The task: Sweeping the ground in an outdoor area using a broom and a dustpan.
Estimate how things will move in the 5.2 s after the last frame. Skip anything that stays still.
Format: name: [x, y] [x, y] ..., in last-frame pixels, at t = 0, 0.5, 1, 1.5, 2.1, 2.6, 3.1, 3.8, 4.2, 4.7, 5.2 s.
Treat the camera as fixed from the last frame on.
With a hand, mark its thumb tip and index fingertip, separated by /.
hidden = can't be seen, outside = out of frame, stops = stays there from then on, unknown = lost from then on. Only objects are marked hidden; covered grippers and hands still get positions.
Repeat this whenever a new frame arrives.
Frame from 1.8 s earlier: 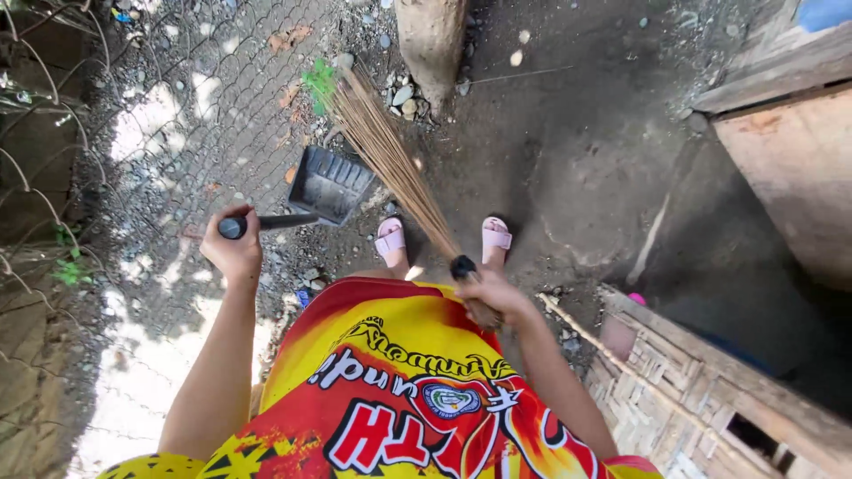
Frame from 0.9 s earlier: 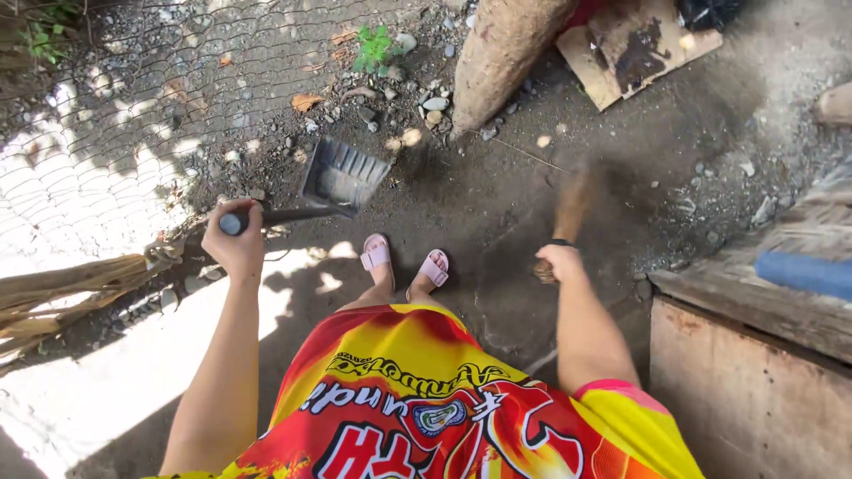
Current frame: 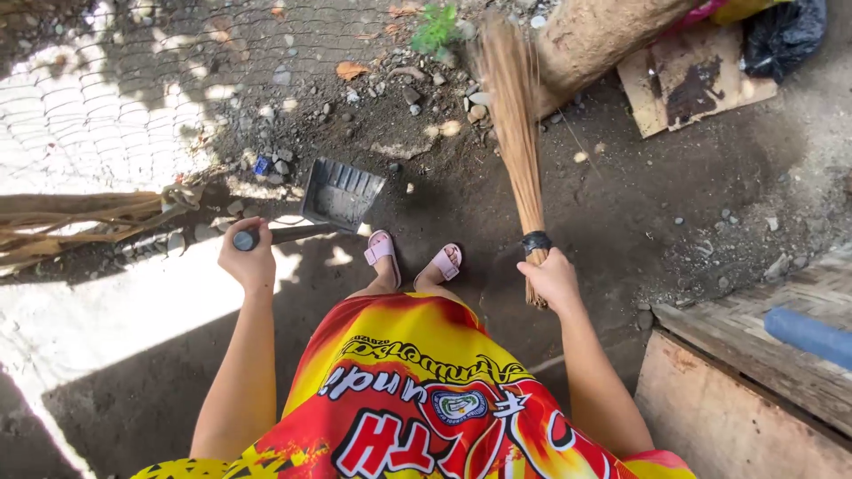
stick broom with black binding: [522, 173] [513, 157] [500, 93] [514, 218] [398, 175] [411, 215] [393, 197] [395, 223] [432, 236] [525, 138] [471, 235]
black long-handled dustpan: [338, 198] [322, 210] [333, 198] [323, 207] [305, 242] [299, 245] [289, 270] [305, 253] [302, 256] [310, 248] [317, 239]
left hand: [262, 223]/[258, 221] [259, 239]/[254, 238] [286, 230]/[282, 227] [269, 249]/[265, 246] [248, 283]/[242, 281] [238, 295]/[235, 293] [232, 318]/[227, 318] [253, 313]/[249, 314] [251, 316]/[246, 315] [261, 300]/[258, 299] [265, 293]/[260, 290]
right hand: [521, 266]/[540, 261] [532, 219]/[512, 221] [530, 153]/[515, 152] [522, 279]/[525, 286] [428, 237]/[430, 248] [456, 276]/[467, 275] [419, 240]/[425, 246] [417, 263]/[421, 271] [445, 304]/[449, 309] [535, 203]/[539, 204] [506, 253]/[508, 261]

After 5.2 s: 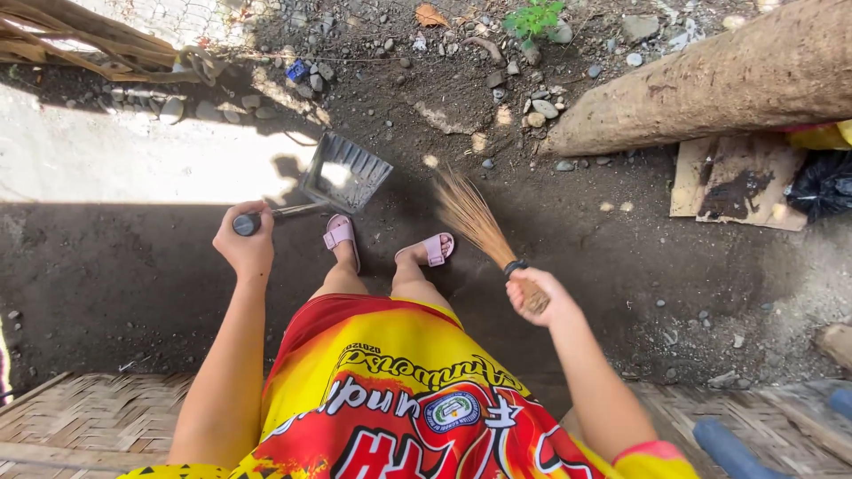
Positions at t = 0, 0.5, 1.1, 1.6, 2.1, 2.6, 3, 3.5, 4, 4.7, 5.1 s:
stick broom with black binding: [490, 239] [514, 205] [534, 196] [432, 182] [314, 165] [278, 177] [312, 120] [208, 153] [259, 129] [322, 130] [254, 176]
black long-handled dustpan: [341, 177] [331, 171] [323, 169] [265, 167] [181, 157] [135, 163] [144, 175] [142, 180] [135, 207] [148, 194] [162, 194]
left hand: [265, 209]/[261, 205] [260, 206]/[257, 202] [243, 207]/[238, 205] [178, 193]/[173, 190] [90, 174]/[83, 171] [44, 197]/[37, 193] [42, 206]/[35, 204] [63, 224]/[59, 225] [63, 247]/[58, 246] [71, 238]/[66, 237] [90, 228]/[83, 227]
right hand: [516, 272]/[514, 281] [507, 283]/[510, 285] [519, 260]/[522, 264] [424, 251]/[428, 257] [329, 211]/[334, 218] [283, 237]/[289, 246] [336, 159]/[336, 167] [226, 212]/[233, 219] [271, 175]/[273, 180] [331, 171]/[330, 178] [269, 222]/[272, 230]

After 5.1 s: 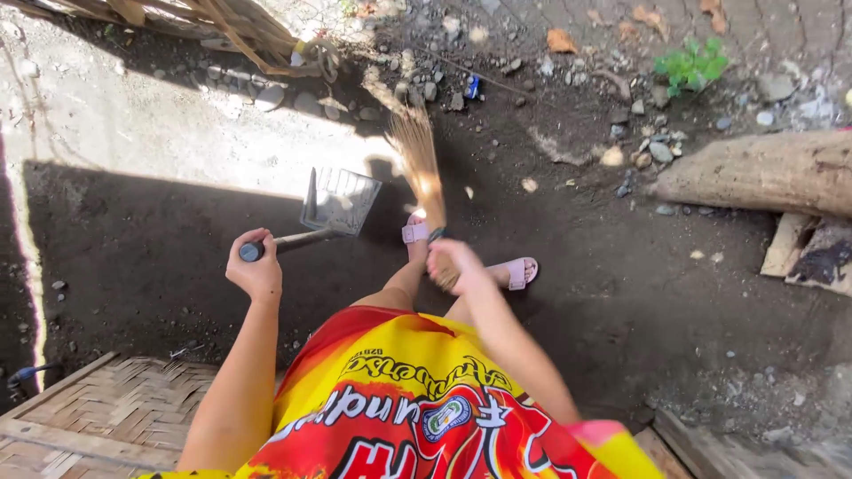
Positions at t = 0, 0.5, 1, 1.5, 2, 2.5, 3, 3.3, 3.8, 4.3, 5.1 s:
stick broom with black binding: [426, 193] [493, 187] [556, 182] [521, 182] [530, 178] [673, 189] [694, 185] [678, 212] [758, 221] [664, 276] [691, 272]
black long-handled dustpan: [338, 204] [351, 207] [369, 195] [397, 172] [426, 180] [440, 186] [489, 199] [511, 201] [517, 211] [535, 221] [470, 206]
small blue wrapper: [473, 87] [507, 97] [542, 108] [577, 119] [645, 142] stops
left hand: [266, 233]/[261, 232] [273, 234]/[269, 231] [286, 217]/[282, 214] [320, 194]/[315, 191] [344, 191]/[340, 188] [363, 205]/[359, 204] [407, 216]/[403, 214] [428, 223]/[424, 221] [441, 238]/[437, 236] [462, 244]/[458, 240] [390, 227]/[386, 226]
right hand: [435, 243]/[435, 252] [466, 253]/[466, 259] [532, 235]/[535, 238] [515, 229]/[520, 234] [513, 247]/[514, 253] [655, 230]/[651, 241] [698, 229]/[689, 235] [634, 272]/[629, 278] [735, 267]/[730, 272] [680, 315]/[677, 322] [614, 328]/[615, 332]

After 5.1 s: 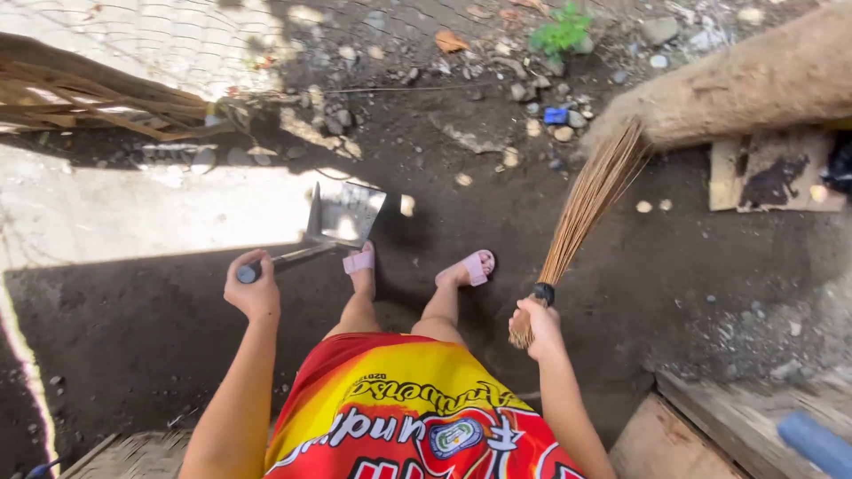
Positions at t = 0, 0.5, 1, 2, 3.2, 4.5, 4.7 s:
stick broom with black binding: [576, 229] [281, 238] [313, 244] [546, 234] [617, 424] [594, 435] outside
black long-handled dustpan: [343, 217] [229, 257] [209, 250] [319, 217] [691, 237] [675, 250] [682, 267]
left hand: [265, 254]/[261, 254] [159, 290]/[154, 290] [134, 297]/[130, 296] [227, 259]/[223, 255] [639, 197]/[639, 190] [661, 177]/[662, 176] [669, 190]/[669, 188]
right hand: [522, 300]/[524, 303] [296, 258]/[301, 263] [326, 306]/[329, 315] [541, 280]/[539, 288] [557, 421]/[548, 426] [538, 445]/[538, 452] [563, 451]/[558, 456]

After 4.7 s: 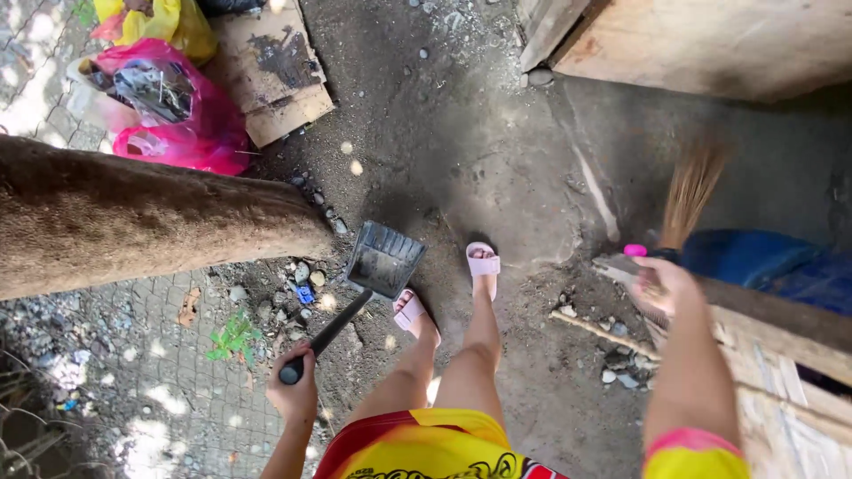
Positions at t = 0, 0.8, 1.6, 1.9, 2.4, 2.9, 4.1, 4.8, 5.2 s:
stick broom with black binding: [680, 220] [705, 171] [610, 164] [539, 135] [476, 79] [366, 169] [558, 192] [467, 110] [461, 202]
black long-handled dustpan: [381, 263] [392, 269] [393, 240] [383, 243] [373, 233] [356, 217] [361, 199] [379, 254] [394, 333]
left hand: [308, 351]/[306, 350] [356, 348]/[351, 349] [361, 318]/[358, 317] [354, 338]/[349, 337] [318, 316]/[314, 317] [300, 277]/[296, 277] [273, 238]/[265, 237] [351, 318]/[343, 328] [374, 445]/[373, 455]
right hand: [635, 260]/[642, 267] [687, 234]/[692, 241] [632, 240]/[638, 238] [500, 183]/[511, 184] [530, 158]/[533, 154] [452, 227]/[455, 225] [601, 286]/[612, 287] [505, 145]/[516, 144] [460, 178]/[470, 176]

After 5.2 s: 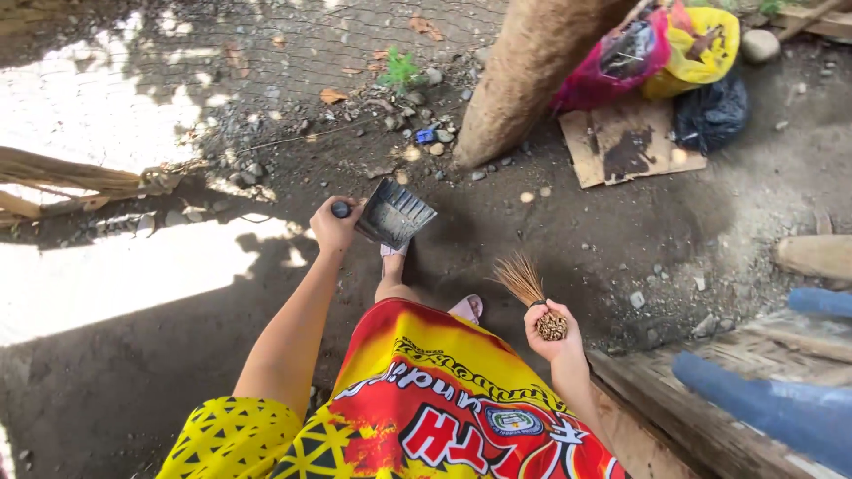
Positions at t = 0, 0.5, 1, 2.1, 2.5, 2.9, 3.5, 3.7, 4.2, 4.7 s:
stick broom with black binding: [531, 295] [492, 247] [477, 267] [477, 275] [526, 300] [596, 346] [602, 257] [635, 300] [601, 310] [584, 281]
black long-handled dustpan: [393, 216] [378, 182] [386, 160] [380, 153] [381, 155] [388, 159] stops
left hand: [359, 206]/[350, 204] [339, 148]/[338, 135] [348, 107]/[359, 103] [344, 101]/[338, 78] [359, 110]/[337, 71] [374, 217]/[366, 203] [389, 295]/[382, 282] [378, 300]/[370, 287] [391, 300]/[383, 287] [382, 311]/[377, 299]
right hand: [550, 298]/[550, 305] [505, 255]/[503, 261] [485, 280]/[478, 286] [488, 295]/[478, 299] [540, 315]/[532, 318] [604, 365]/[599, 370] [603, 286]/[600, 290] [628, 322]/[622, 323] [605, 341]/[599, 347] [586, 317]/[582, 323]

